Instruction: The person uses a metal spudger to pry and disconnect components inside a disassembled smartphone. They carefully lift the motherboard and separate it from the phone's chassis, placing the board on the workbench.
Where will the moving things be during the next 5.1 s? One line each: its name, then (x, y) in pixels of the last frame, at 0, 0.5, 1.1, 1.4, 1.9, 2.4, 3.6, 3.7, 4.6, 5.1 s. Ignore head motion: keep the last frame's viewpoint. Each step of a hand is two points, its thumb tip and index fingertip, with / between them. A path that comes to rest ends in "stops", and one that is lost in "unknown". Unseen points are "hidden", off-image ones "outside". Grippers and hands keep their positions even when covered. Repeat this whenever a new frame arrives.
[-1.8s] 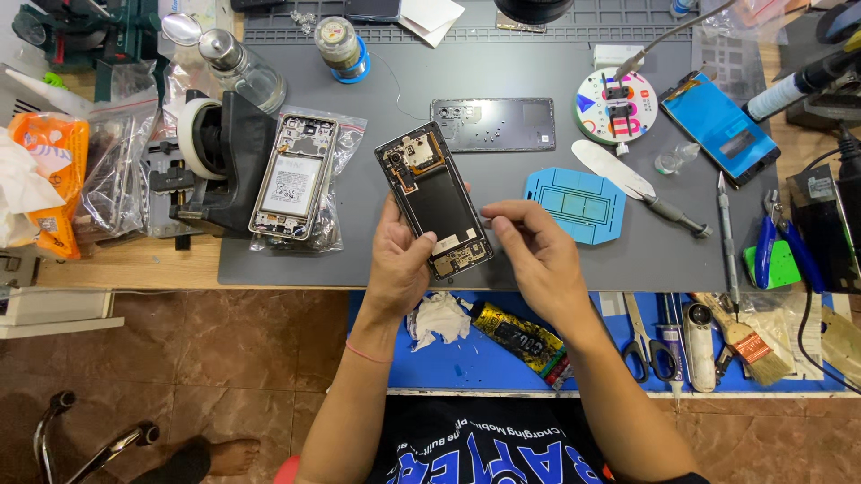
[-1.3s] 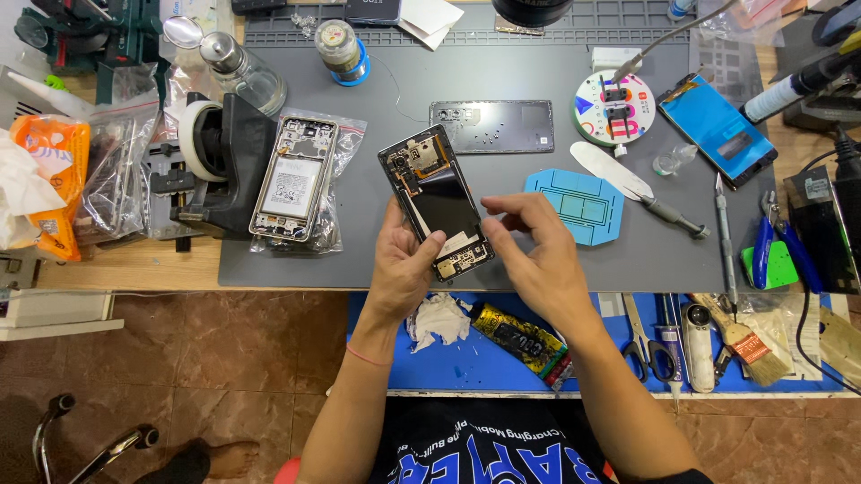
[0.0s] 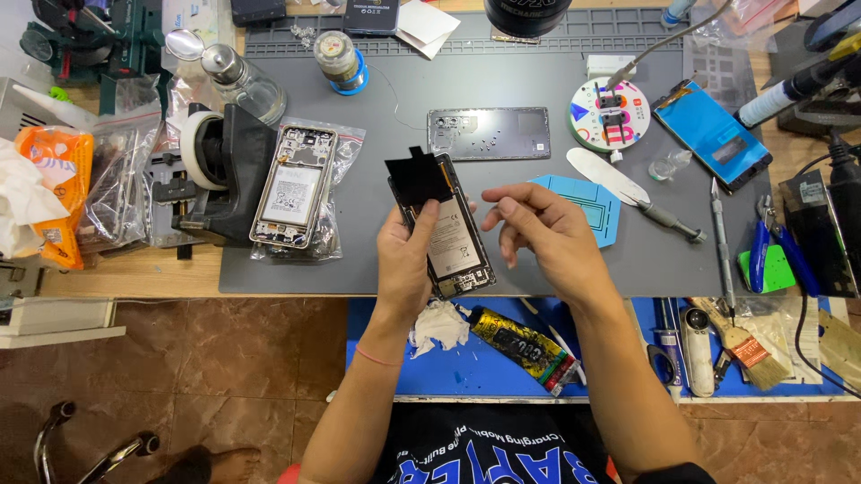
opened smartphone chassis with battery: (445, 226) (445, 225) (445, 228) (445, 227) (443, 230) (442, 230) (448, 237) (446, 238) (452, 243) (456, 247)
black motherboard cover with graphite sheet: (420, 179) (442, 202) (442, 207) (439, 206) (434, 209) (439, 207) (445, 219) (443, 219) (450, 222) (460, 208)
left hand: (435, 199)/(439, 192) (462, 226)/(447, 198) (464, 224)/(449, 194) (467, 222)/(450, 194) (461, 225)/(443, 195) (461, 229)/(442, 196) (468, 229)/(464, 213) (470, 228)/(467, 216) (483, 221)/(471, 213) (477, 217)/(472, 204)
right hand: (504, 201)/(486, 195) (531, 188)/(508, 200) (526, 166)/(504, 194) (503, 168)/(482, 200) (517, 148)/(508, 177) (520, 145)/(517, 169) (478, 195)/(463, 167) (479, 195)/(461, 174) (484, 200)/(477, 187) (493, 180)/(483, 171)

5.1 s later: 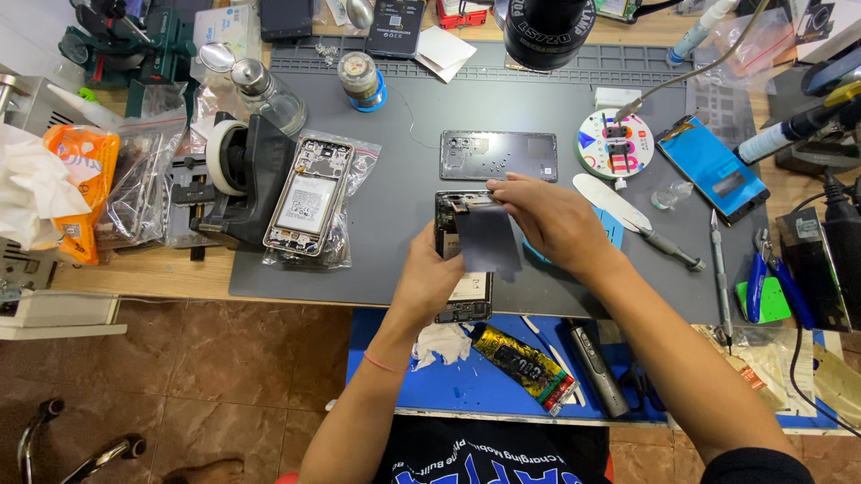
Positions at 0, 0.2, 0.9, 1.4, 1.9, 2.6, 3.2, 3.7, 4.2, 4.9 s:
opened smartphone chassis with battery: (464, 262) (465, 255) (462, 258) (450, 252) stops
black motherboard cover with graphite sheet: (480, 226) (481, 183) (495, 144) (509, 179) stops
left hand: (487, 235)/(482, 222) (504, 250)/(489, 230) (495, 248)/(483, 231) (473, 242)/(462, 224) (476, 249)/(469, 215) (469, 252)/(453, 186) (478, 246)/(467, 206) (476, 244)/(466, 214) (477, 244)/(465, 217) (473, 247)/(468, 220)
right hand: (503, 201)/(495, 191) (509, 189)/(506, 183) (522, 145)/(513, 154) (546, 164)/(550, 194) (495, 173)/(487, 226) (479, 214)/(473, 203) (478, 229)/(479, 217) (475, 228)/(481, 212) (475, 224)/(477, 213) (513, 224)/(523, 225)

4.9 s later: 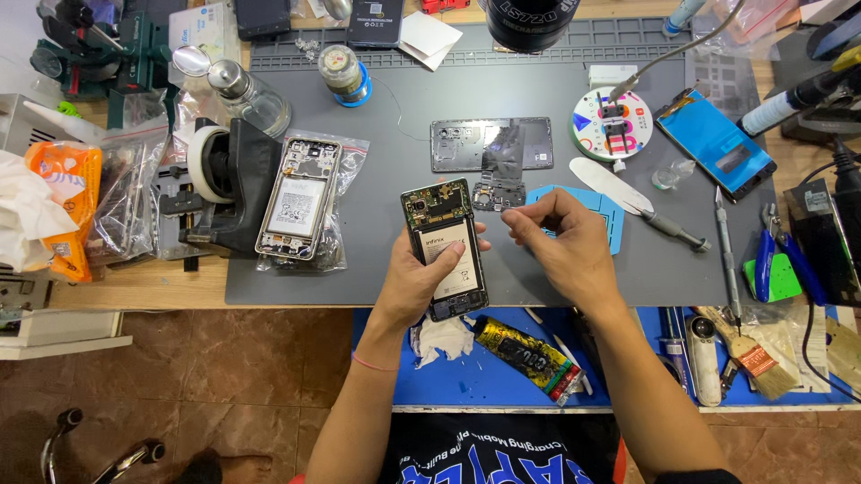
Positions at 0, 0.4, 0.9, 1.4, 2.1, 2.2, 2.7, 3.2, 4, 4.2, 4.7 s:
opened smartphone chassis with battery: (444, 249) (442, 248) (419, 231) (420, 235) (427, 251) stops
gray precision screwdriver: (670, 227) (670, 227) (670, 227) (670, 227) (654, 218) (659, 220) (568, 240) (516, 245) (472, 229) (471, 229) (480, 232)
left hand: (467, 245)/(461, 217) (463, 244)/(456, 215) (430, 241)/(419, 193) (363, 227)/(361, 191) (408, 287)/(382, 221) (409, 283)/(383, 218) (449, 263)/(459, 252) (457, 266)/(461, 256) (457, 264)/(461, 257) (458, 255)/(463, 243) (461, 258)/(464, 246)
right hand: (507, 217)/(518, 218) (511, 230)/(497, 222) (450, 290)/(464, 227) (454, 291)/(469, 213) (655, 229)/(653, 204) (659, 232)/(662, 204) (558, 247)/(560, 230) (507, 244)/(514, 237) (481, 244)/(486, 219) (483, 251)/(478, 219) (499, 242)/(492, 227)

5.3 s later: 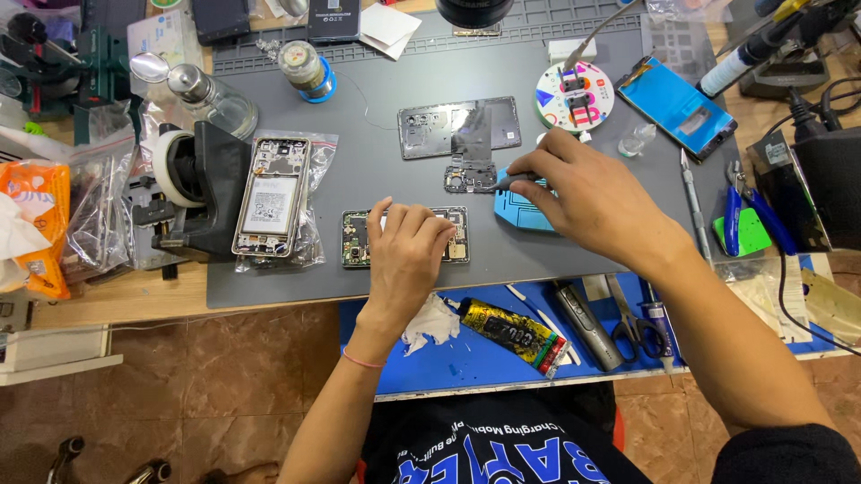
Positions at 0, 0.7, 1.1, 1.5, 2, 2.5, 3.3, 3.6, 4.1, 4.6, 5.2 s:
black motherboard cover with graphite sheet: (471, 153) (471, 153) (471, 153) (471, 153) (543, 122) (532, 160) (524, 138) stops
gray precision screwdriver: (519, 179) (558, 184) (570, 201) (498, 185) (579, 150) (584, 158) (493, 198) (469, 201) hidden hidden hidden
left hand: (452, 225)/(448, 225) (455, 225)/(452, 223) (455, 224)/(450, 225) (451, 223)/(449, 224) (440, 174)/(436, 170) (440, 140)/(445, 133) (432, 237)/(452, 230) (434, 239)/(452, 231) (437, 239)/(449, 233) (435, 232)/(444, 215) (450, 215)/(448, 212)
right hand: (516, 184)/(519, 171) (521, 208)/(561, 162) (540, 214)/(565, 172) (497, 198)/(497, 161) (553, 159)/(558, 161) (565, 174)/(566, 187) (479, 201)/(488, 196) (471, 204)/(477, 195) (452, 197)/(481, 200) (451, 197)/(452, 179) (457, 203)/(462, 173)

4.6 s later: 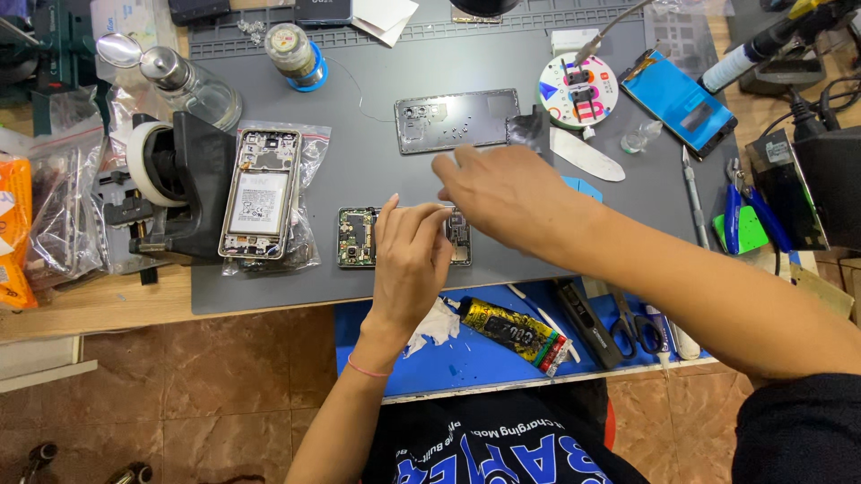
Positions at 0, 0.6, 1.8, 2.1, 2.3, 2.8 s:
left hand: (438, 232)/(449, 214) (452, 213)/(451, 210) (456, 206)/(453, 210) (457, 207)/(450, 213) (455, 205)/(449, 210) (449, 212)/(442, 212)
right hand: (457, 196)/(459, 177) (463, 202)/(468, 170) (480, 197)/(495, 185) (481, 204)/(484, 196) (497, 187)/(503, 192) (479, 199)/(492, 181)

